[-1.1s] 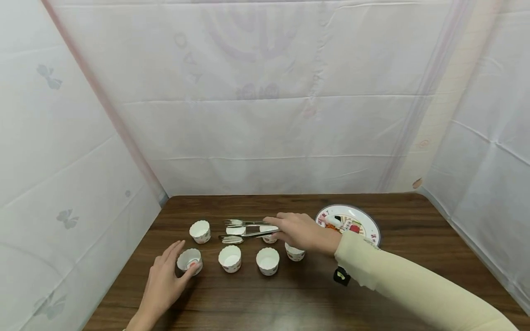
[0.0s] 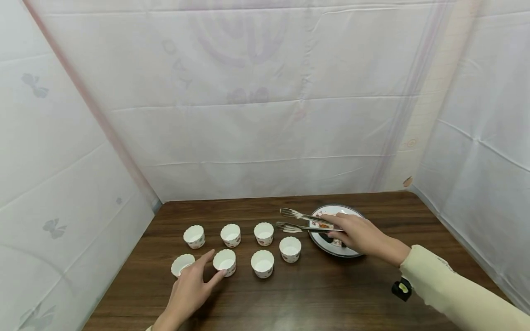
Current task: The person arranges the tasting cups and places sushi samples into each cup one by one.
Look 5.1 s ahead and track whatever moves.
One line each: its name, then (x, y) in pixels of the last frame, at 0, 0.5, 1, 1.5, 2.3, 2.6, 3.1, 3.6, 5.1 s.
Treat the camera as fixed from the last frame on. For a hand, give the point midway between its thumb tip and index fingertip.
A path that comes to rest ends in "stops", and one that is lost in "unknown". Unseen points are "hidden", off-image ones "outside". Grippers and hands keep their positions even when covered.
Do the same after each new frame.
metal tongs: (313, 223) (342, 229) (362, 234) (379, 242) (384, 245) (384, 245) (384, 245) (384, 246) (354, 228)
small dark sushi roll: (344, 244) (344, 244) (344, 244) (344, 244) (351, 241) (352, 240) (353, 240) (354, 240) (326, 226)
right hand: (318, 227) (349, 234) (372, 242) (386, 247) (392, 252) (391, 253) (390, 253) (390, 253) (361, 233)

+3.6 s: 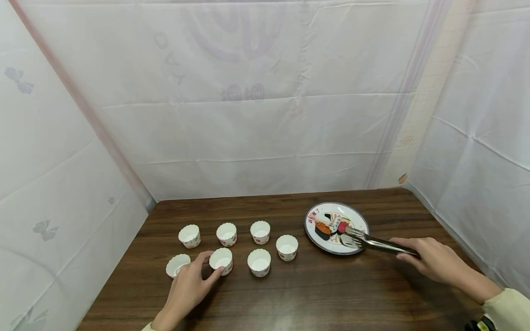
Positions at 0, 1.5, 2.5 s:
metal tongs: (380, 243) (351, 226) (301, 228)
small dark sushi roll: (351, 238) (324, 225) (274, 229)
right hand: (387, 250) (358, 230) (309, 230)

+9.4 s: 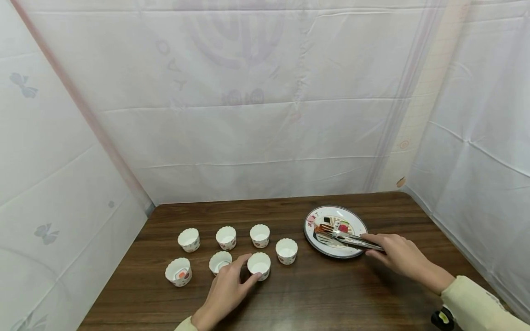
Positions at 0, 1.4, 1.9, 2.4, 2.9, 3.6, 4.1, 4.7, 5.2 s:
metal tongs: (352, 239) (349, 235) (342, 235) (331, 236) (314, 238) (294, 247) (292, 252) stops
orange roe sushi wrapped in seaweed: (322, 234) (321, 231) (313, 232) (301, 234) (285, 238) (263, 248) (259, 257) stops
right hand: (358, 245) (358, 240) (350, 238) (338, 239) (323, 240) (304, 248) (300, 253) stops

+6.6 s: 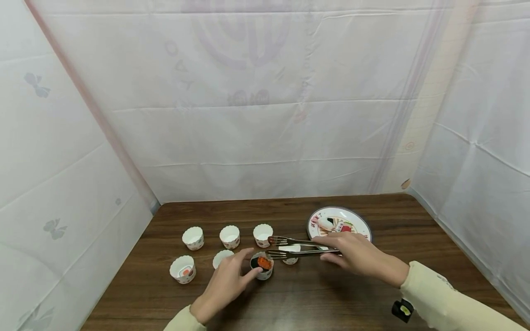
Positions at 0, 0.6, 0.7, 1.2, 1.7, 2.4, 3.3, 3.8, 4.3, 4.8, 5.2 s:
metal tongs: (305, 247) (319, 237) (322, 235) (337, 227) (343, 225) (351, 226) stops
left hand: (251, 260) (226, 240) (221, 237) (194, 231) (179, 233) (180, 236) stops
right hand: (310, 249) (324, 241) (327, 240) (340, 233) (348, 230) (356, 234) stops

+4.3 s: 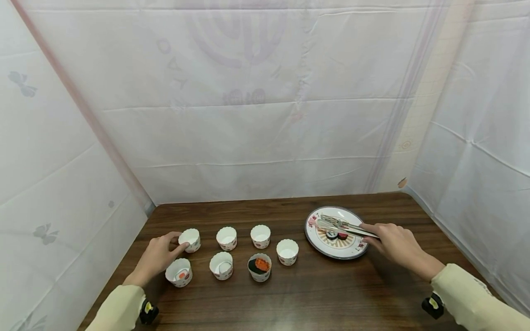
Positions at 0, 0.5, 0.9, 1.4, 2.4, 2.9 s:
metal tongs: (350, 227) (351, 226) (351, 226) (351, 226) (345, 217) (322, 205)
pale pink shrimp sushi: (322, 224) (323, 224) (323, 224) (323, 224) (319, 220) (295, 211)
right hand: (356, 234) (356, 232) (356, 232) (356, 233) (355, 219) (330, 206)

